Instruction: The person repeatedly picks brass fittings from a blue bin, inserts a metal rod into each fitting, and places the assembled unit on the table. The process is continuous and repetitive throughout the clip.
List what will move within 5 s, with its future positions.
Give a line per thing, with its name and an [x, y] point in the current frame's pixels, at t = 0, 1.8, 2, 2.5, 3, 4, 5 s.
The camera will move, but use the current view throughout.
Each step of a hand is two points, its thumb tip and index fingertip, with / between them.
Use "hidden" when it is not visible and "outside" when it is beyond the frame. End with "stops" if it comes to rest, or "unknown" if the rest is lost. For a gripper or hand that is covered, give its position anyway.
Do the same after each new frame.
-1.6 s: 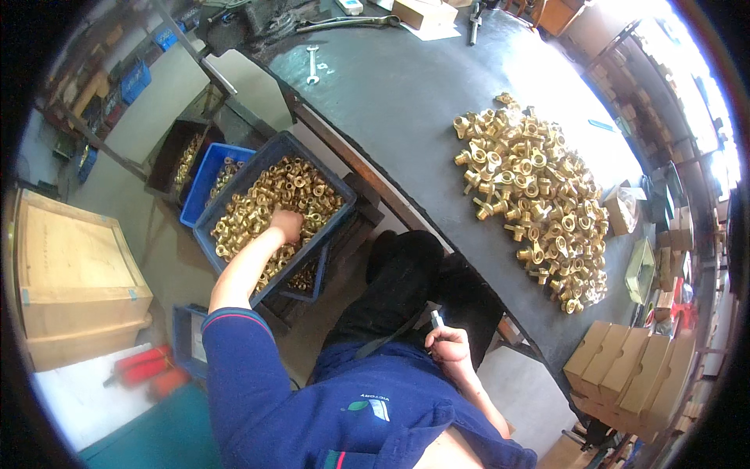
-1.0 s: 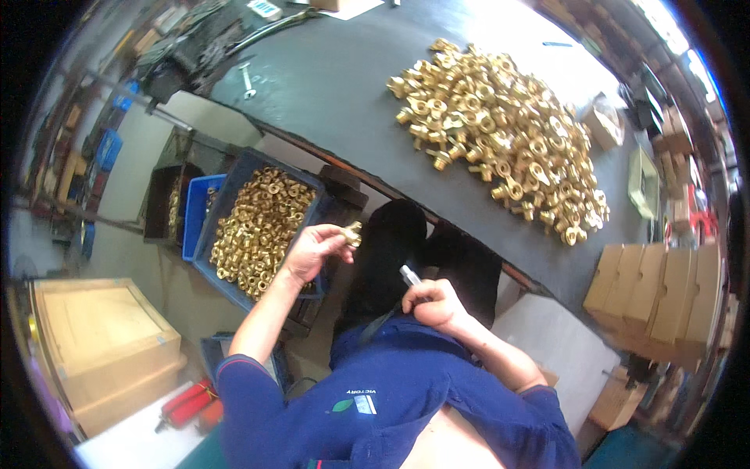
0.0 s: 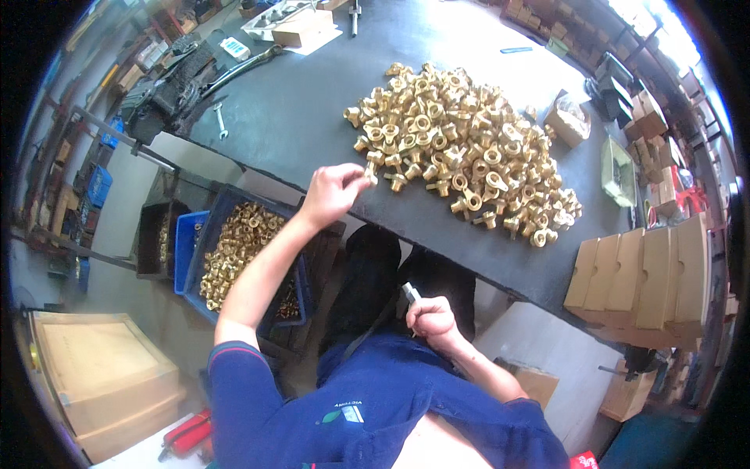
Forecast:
metal rod tool: [412, 295] [397, 297] [401, 297] [401, 300] [375, 309] [389, 306] [417, 282]
brass fitting: hidden hidden hidden [239, 282] [348, 287] [379, 293] [404, 247]
left hand: [365, 180]/[366, 178] [241, 280]/[234, 271] [241, 280]/[234, 270] [239, 287]/[234, 286] [337, 286]/[346, 288] [376, 298]/[379, 298] [389, 251]/[396, 248]
right hand: [416, 325]/[409, 324] [407, 322]/[400, 322] [412, 324]/[405, 322] [412, 327]/[403, 327] [387, 345]/[380, 340] [392, 333]/[388, 336] [410, 313]/[407, 313]

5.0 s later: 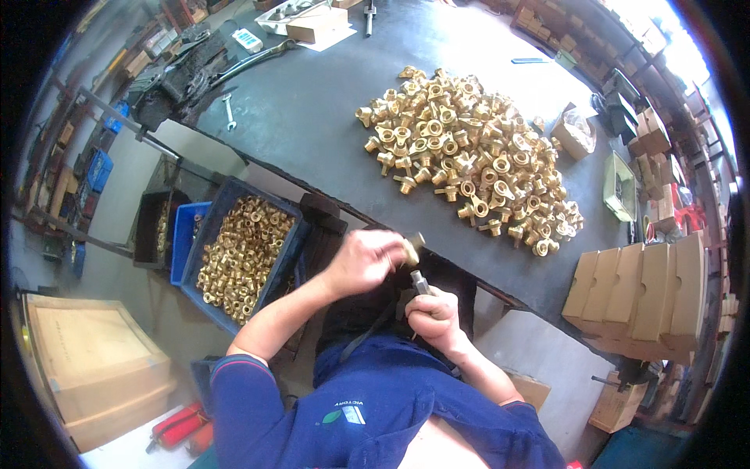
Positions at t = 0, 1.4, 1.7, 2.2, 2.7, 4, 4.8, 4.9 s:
metal rod tool: [422, 285] [407, 283] [403, 300] [396, 303] [401, 301] [387, 302] [419, 294] [424, 296]
brass fitting: hidden hidden hidden hidden hidden [375, 290] [368, 90] [372, 93]
left hand: [396, 252]/[404, 249] [405, 233]/[422, 227] [361, 227]/[367, 218] [252, 264]/[246, 268] [258, 268]/[257, 266] [376, 291]/[375, 291] [373, 89]/[365, 91] [376, 90]/[369, 92]
right hand: [413, 315]/[410, 314] [417, 301]/[409, 306] [434, 301]/[422, 319] [407, 324]/[399, 327] [410, 322]/[404, 322] [394, 332]/[390, 330] [422, 326]/[412, 322] [426, 325]/[416, 321]

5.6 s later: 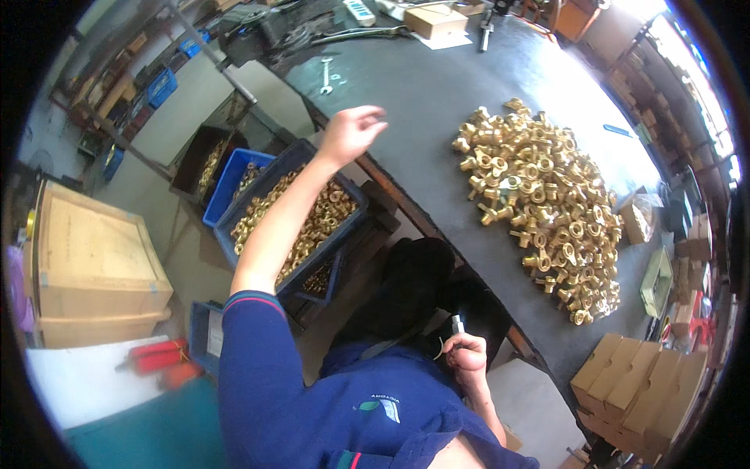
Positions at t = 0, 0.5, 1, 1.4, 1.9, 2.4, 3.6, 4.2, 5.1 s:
metal rod tool: [458, 326] [440, 317] [443, 325] [439, 326] [430, 324] [480, 320] hidden [357, 456] [455, 331]
brass fitting: hidden hidden hidden [320, 224] [425, 306] [521, 211] hidden hidden hidden
left hand: [377, 127]/[377, 117] [296, 221]/[289, 221] [299, 229]/[293, 225] [320, 225]/[320, 225] [418, 308]/[425, 307] [519, 212]/[516, 214] [423, 143]/[426, 140] [282, 221]/[281, 216] [318, 225]/[313, 221]
right hand: [453, 354]/[444, 349] [437, 348]/[428, 342] [437, 355]/[429, 351] [430, 356]/[423, 352] [421, 355]/[419, 350] [468, 357]/[461, 353] [527, 439]/[542, 430] [394, 436]/[408, 412] [443, 364]/[435, 348]

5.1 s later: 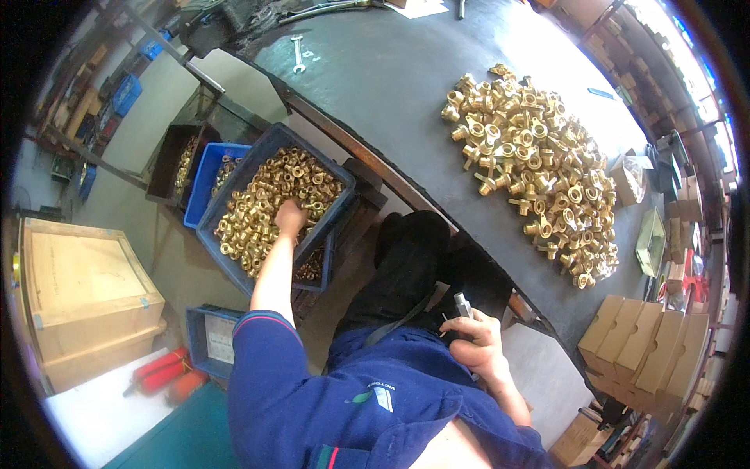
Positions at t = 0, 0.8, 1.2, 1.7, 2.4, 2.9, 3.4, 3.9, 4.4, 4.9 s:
metal rod tool: [464, 307] [451, 304] [439, 296] [450, 302] [488, 306] [502, 310] [461, 298] [454, 296] [451, 298] [437, 297]
brass fitting: hidden hidden [419, 273] [446, 287] [581, 173] hidden hidden hidden hidden hidden
left hand: [302, 211]/[297, 207] [286, 201]/[280, 198] [413, 267]/[416, 269] [442, 288]/[446, 284] [579, 177]/[577, 171] [600, 154]/[602, 145] [276, 210]/[279, 193] [277, 205]/[278, 201] [281, 214]/[280, 211] [412, 265]/[419, 265]
right hand: [456, 343]/[445, 328] [445, 342]/[438, 327] [435, 336]/[429, 325] [449, 333]/[440, 332] [481, 337]/[479, 334] [492, 337]/[490, 334] [463, 326]/[460, 325] [455, 325]/[450, 321] [450, 326]/[445, 322] [437, 338]/[433, 330]

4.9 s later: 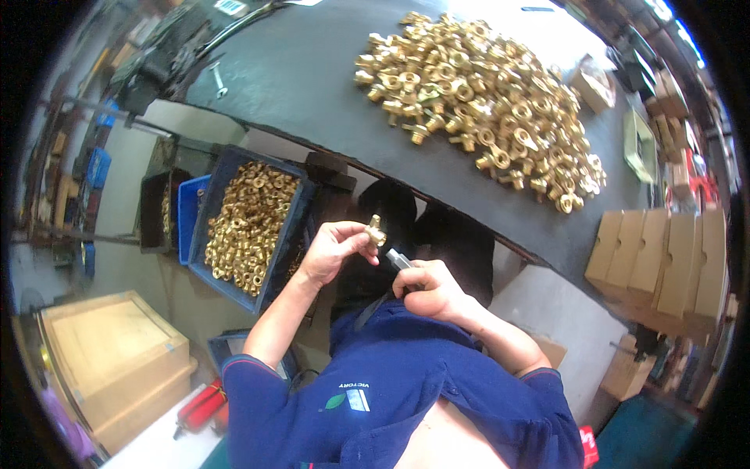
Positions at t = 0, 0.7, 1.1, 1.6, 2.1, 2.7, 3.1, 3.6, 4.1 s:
metal rod tool: [400, 261] [431, 258] [472, 252] [493, 260] [463, 261] [434, 250] [432, 252] [401, 256] [422, 260]
brass fitting: [375, 232] [424, 244] [485, 142] [547, 59] hidden hidden hidden hidden hidden
brass fitting: hidden hidden hidden hidden hidden hidden [268, 207] [381, 230] [413, 245]
left hand: [366, 236]/[376, 235] [416, 250]/[423, 248] [482, 141]/[480, 147] [556, 62]/[551, 60] [267, 139]/[266, 130] [268, 201]/[260, 197] [268, 205]/[264, 203] [373, 232]/[381, 228] [412, 254]/[412, 251]
right hand: [410, 303]/[405, 296] [435, 292]/[430, 294] [472, 286]/[468, 285] [490, 293]/[485, 289] [465, 289]/[463, 291] [441, 283]/[435, 279] [440, 284]/[432, 280] [410, 297]/[405, 293] [428, 296]/[423, 299]

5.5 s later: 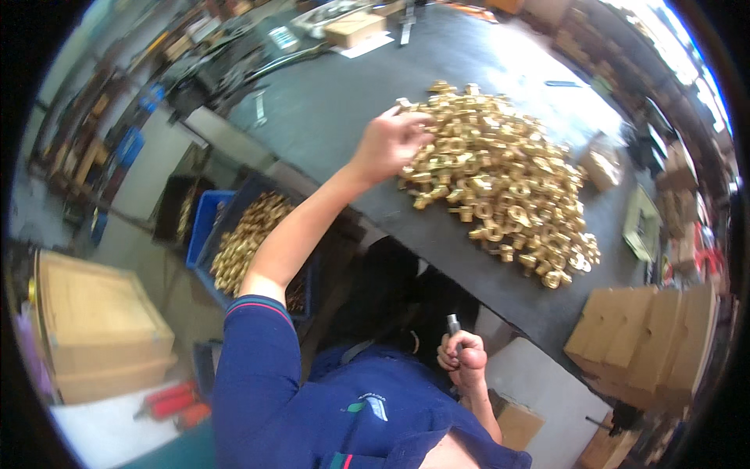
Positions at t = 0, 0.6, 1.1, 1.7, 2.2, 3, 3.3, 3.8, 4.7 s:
metal rod tool: [454, 326] [419, 312] [419, 312] [421, 315] [392, 307] [453, 320] [461, 328] [458, 326] [417, 312]
brass fitting: hidden hidden hidden [277, 223] [376, 287] [470, 202] [558, 151] hidden hidden
left hand: [427, 139]/[429, 124] [273, 229]/[269, 228] [283, 222]/[280, 223] [282, 223]/[278, 219] [370, 284]/[375, 285] [465, 202]/[466, 199] [557, 156]/[552, 152] [502, 133]/[506, 122] [292, 234]/[291, 231]
right hand: [455, 354]/[453, 351] [422, 340]/[421, 337] [425, 341]/[418, 336] [425, 344]/[418, 337] [392, 345]/[391, 340] [459, 344]/[454, 348] [459, 359]/[455, 354] [456, 354]/[454, 351] [419, 338]/[417, 336]

